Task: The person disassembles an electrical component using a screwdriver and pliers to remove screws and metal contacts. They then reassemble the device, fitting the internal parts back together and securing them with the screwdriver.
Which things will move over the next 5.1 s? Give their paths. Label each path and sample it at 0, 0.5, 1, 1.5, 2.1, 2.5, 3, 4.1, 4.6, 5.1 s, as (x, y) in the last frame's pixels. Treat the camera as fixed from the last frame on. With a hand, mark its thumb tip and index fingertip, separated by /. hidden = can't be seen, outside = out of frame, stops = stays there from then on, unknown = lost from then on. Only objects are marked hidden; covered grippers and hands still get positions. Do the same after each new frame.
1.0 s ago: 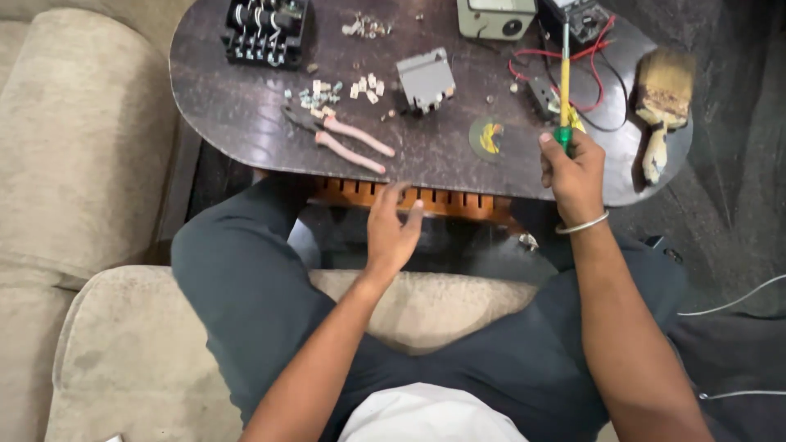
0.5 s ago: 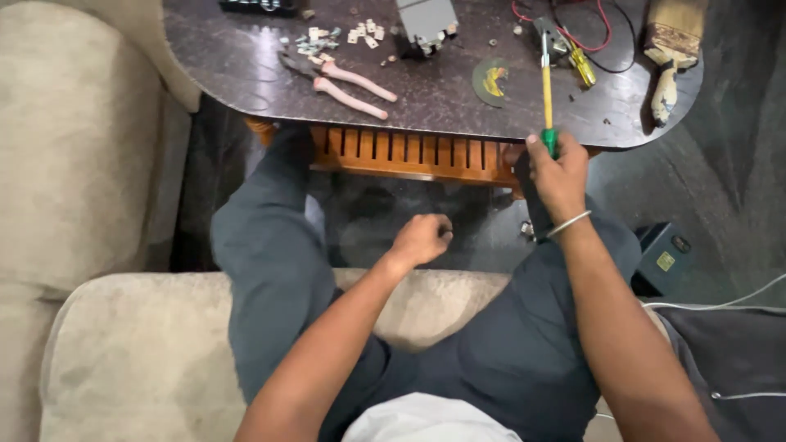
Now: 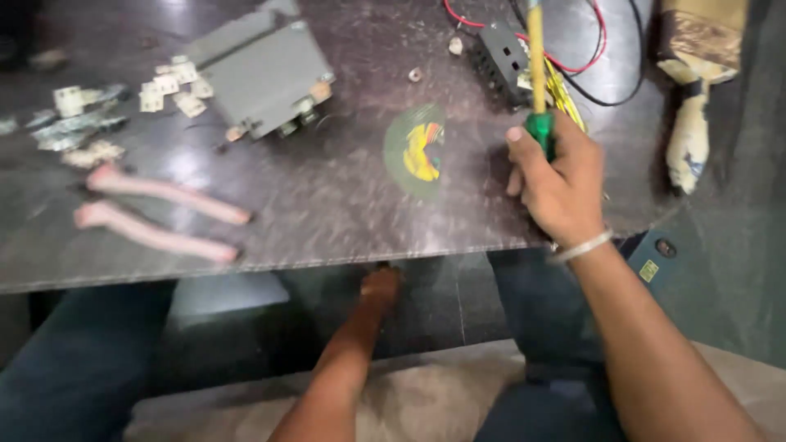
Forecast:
yellow screwdriver with green handle: (537, 76) (653, 86) (506, 195) (508, 189) (509, 164) (506, 152) (433, 149) (413, 111) (398, 110) (403, 108)
gray electrical relay block: (262, 71) (262, 71) (262, 71) (262, 71) (262, 71) (262, 71) (262, 71) (425, 139) (413, 141) (413, 144)
left hand: (394, 276)/(394, 262) (386, 261)/(383, 253) (456, 321)/(453, 315) (451, 245)/(446, 243) (424, 171)/(423, 160) (420, 165)/(416, 157) (427, 179)/(431, 174) (405, 158)/(395, 141) (413, 157)/(403, 139) (412, 158)/(401, 140)
right hand: (513, 135)/(521, 150) (581, 174)/(584, 193) (499, 226)/(506, 236) (503, 214)/(511, 222) (509, 191)/(511, 199) (497, 184)/(501, 185) (434, 180)/(435, 173) (422, 149)/(425, 150) (413, 145)/(413, 138) (415, 144)/(413, 138)

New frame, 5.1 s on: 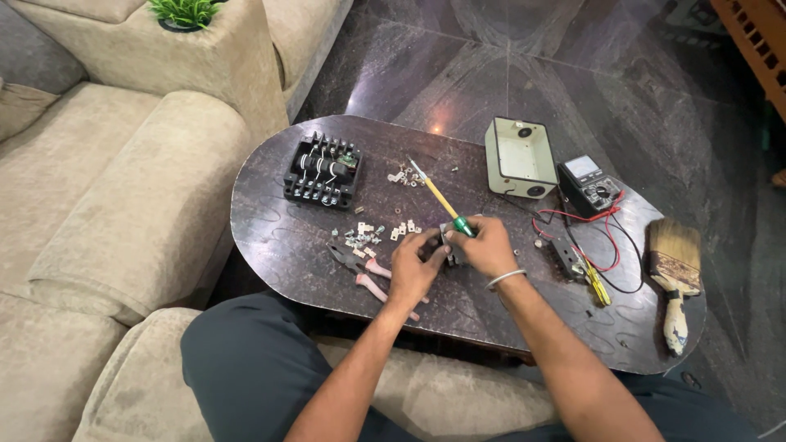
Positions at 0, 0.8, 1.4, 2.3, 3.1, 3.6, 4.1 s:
yellow screwdriver with green handle: (443, 201) (467, 192) (493, 198) (493, 204) (478, 210) (473, 196) (450, 192)
left hand: (448, 250)/(439, 231) (428, 230)/(429, 212) (398, 182)/(400, 180) (441, 233)/(438, 232) (457, 249)/(456, 241) (453, 249)/(451, 235) (441, 235)/(438, 223)
right hand: (451, 236)/(449, 230) (461, 227)/(461, 227) (480, 234)/(478, 231) (480, 243)/(478, 240) (462, 251)/(462, 248) (458, 242)/(462, 240) (455, 230)/(460, 229)

